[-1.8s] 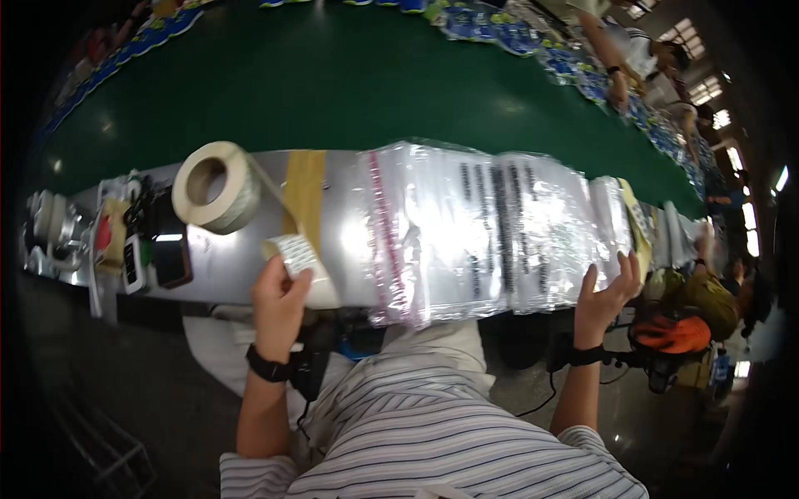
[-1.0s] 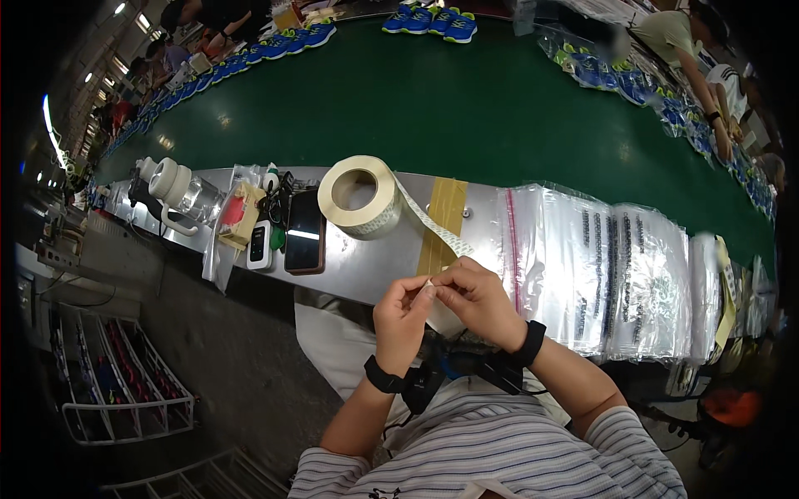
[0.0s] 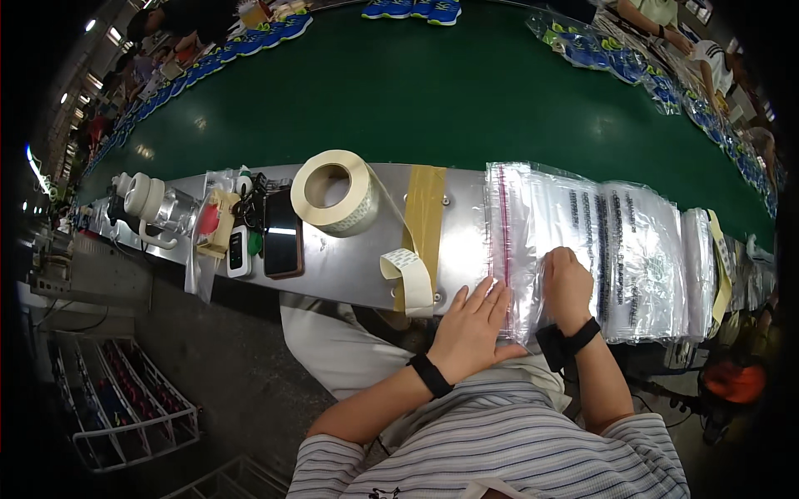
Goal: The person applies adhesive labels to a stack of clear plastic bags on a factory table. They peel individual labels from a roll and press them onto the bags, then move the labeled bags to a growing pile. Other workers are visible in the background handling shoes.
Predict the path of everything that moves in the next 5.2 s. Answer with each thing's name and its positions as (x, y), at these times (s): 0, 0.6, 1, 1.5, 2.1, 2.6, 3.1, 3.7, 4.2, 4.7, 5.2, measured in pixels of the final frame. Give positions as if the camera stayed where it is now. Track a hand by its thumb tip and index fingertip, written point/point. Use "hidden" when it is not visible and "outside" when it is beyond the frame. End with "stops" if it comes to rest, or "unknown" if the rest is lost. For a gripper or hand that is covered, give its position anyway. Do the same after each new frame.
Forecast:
clear plastic bag: (546, 249) (552, 255) (554, 257) (641, 252) (644, 263) stops
small white label: hidden (542, 259) (593, 258) (644, 256) hidden hidden hidden hidden hidden hidden hidden
small white label: hidden hidden hidden hidden hidden hidden (419, 279) (484, 283) (543, 285) (528, 252) (558, 242)
left hand: (519, 347)/(504, 289) (541, 244)/(555, 250) (527, 227)/(548, 247) (498, 276)/(475, 244) (416, 287)/(416, 275) (423, 313)/(400, 282) (410, 278)/(416, 275) (514, 351)/(503, 300) (527, 281)/(529, 271) (513, 242)/(536, 253) (538, 230)/(562, 243)
right hand: (549, 255)/(555, 260) (592, 249)/(581, 259) (541, 308)/(551, 269) (675, 277)/(671, 280) (479, 288)/(480, 279) (444, 291)/(446, 292) (430, 286)/(434, 282) (517, 271)/(539, 259) (538, 269)/(541, 268) (548, 264)/(544, 266) (554, 263)/(550, 264)

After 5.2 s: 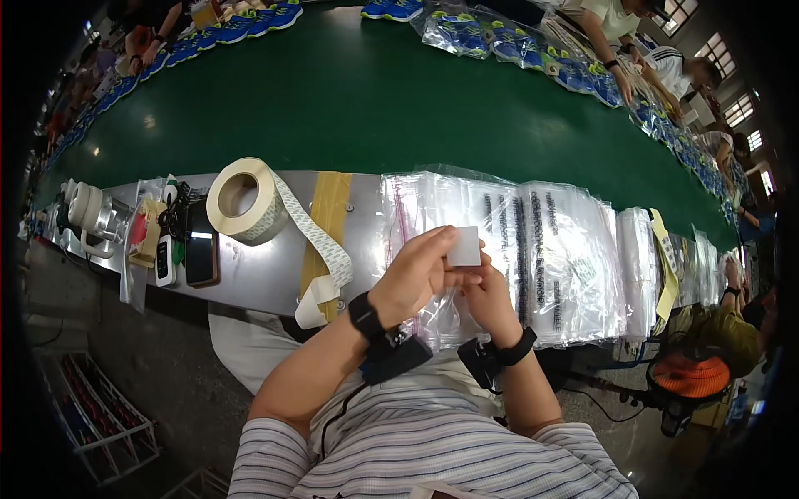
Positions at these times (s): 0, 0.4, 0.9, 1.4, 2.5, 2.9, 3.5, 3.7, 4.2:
clear plastic bag: (456, 256) (466, 253) (515, 268) (544, 270) (570, 265) stops
small white label: hidden hidden hidden hidden (358, 309) (394, 299) (431, 278) (441, 272) (464, 259)
left hand: (439, 234)/(468, 247) (474, 250)/(486, 253) (330, 287)/(316, 267) (324, 284)/(318, 283) (306, 259)/(313, 267) (390, 305)/(394, 309) (421, 348)/(402, 299) (427, 325)/(417, 289) (460, 261)/(470, 253)
right hand: (465, 267)/(461, 268) (485, 282)/(481, 270) (533, 273)/(531, 268) (549, 302)/(573, 283) (378, 318)/(371, 310) (426, 308)/(435, 293) (478, 259)/(486, 264) (465, 265)/(469, 268) (507, 266)/(508, 270)

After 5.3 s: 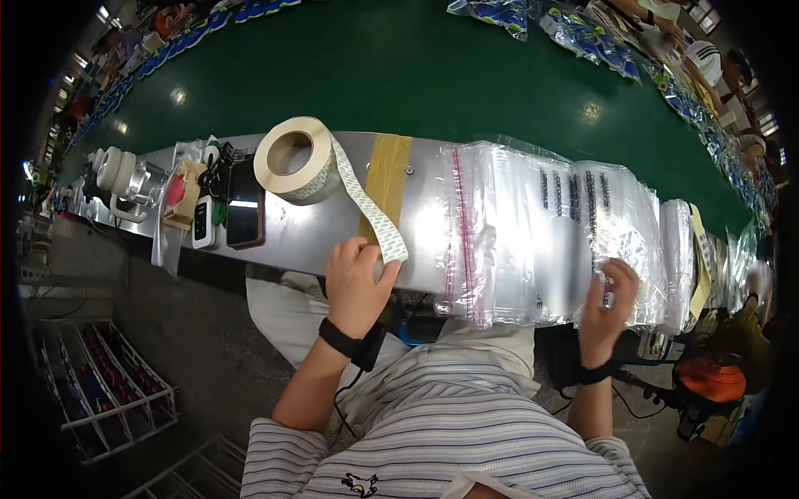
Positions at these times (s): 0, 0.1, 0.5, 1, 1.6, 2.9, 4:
clear plastic bag: (599, 243) (615, 249) stops
small white label: hidden hidden hidden (408, 303) (396, 249) hidden hidden
left hand: (391, 262)/(376, 255) (393, 254)/(387, 255) (330, 190)/(352, 190) (408, 314)/(403, 296) (393, 268)/(393, 260) (458, 263)/(469, 258) (446, 233)/(477, 249)
right hand: (593, 284)/(602, 272) (466, 269)/(464, 247) (429, 258)/(434, 266) (425, 305)/(428, 302) (456, 293)/(468, 291) (492, 248)/(497, 249) (495, 279)/(506, 251)

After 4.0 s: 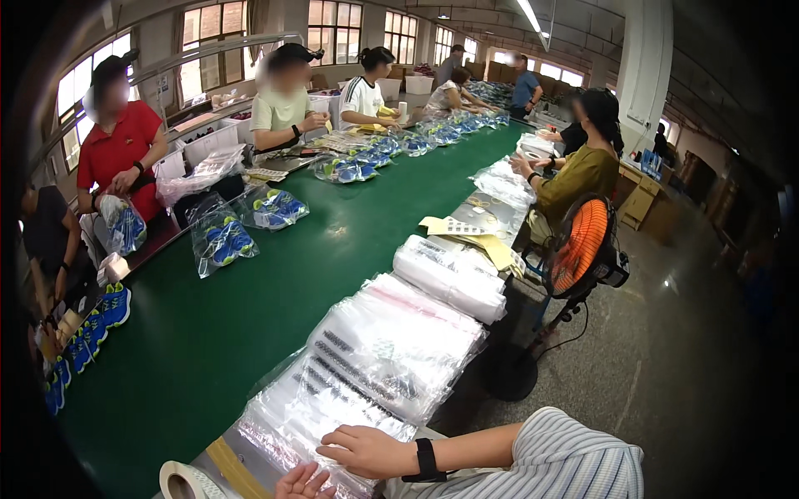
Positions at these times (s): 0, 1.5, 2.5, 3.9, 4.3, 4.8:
clear plastic bag: (318, 424) (382, 354) (396, 347) stops
left hand: (280, 480)/(307, 468) outside outside (342, 498)/(320, 473) outside/(321, 482) outside/(324, 485)
right hand: (343, 465)/(323, 450) (388, 363)/(380, 353) outside (310, 460)/(316, 443) (316, 451)/(322, 443) (314, 457)/(319, 450)

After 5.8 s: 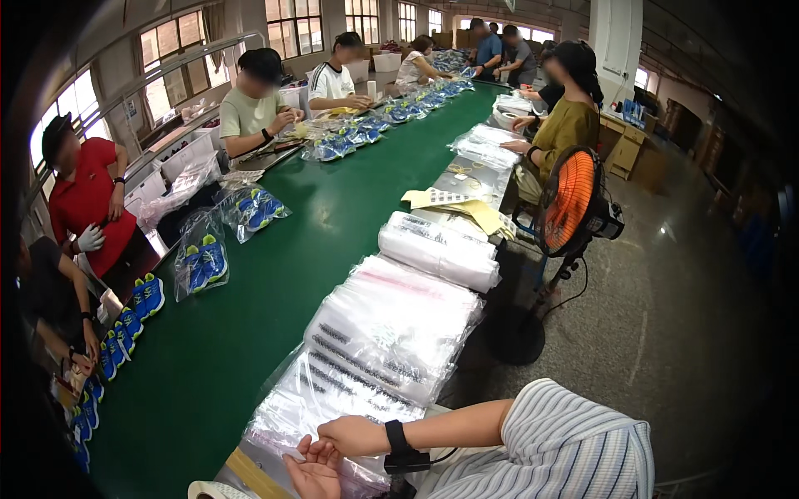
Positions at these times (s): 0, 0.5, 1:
small white label: hidden (299, 456) (317, 437)
left hand: (282, 459)/(309, 442) (296, 456)/(299, 436) (301, 445)/(310, 425)
right hand: (323, 440)/(331, 440) (332, 435)/(337, 431) (347, 388)/(352, 396)

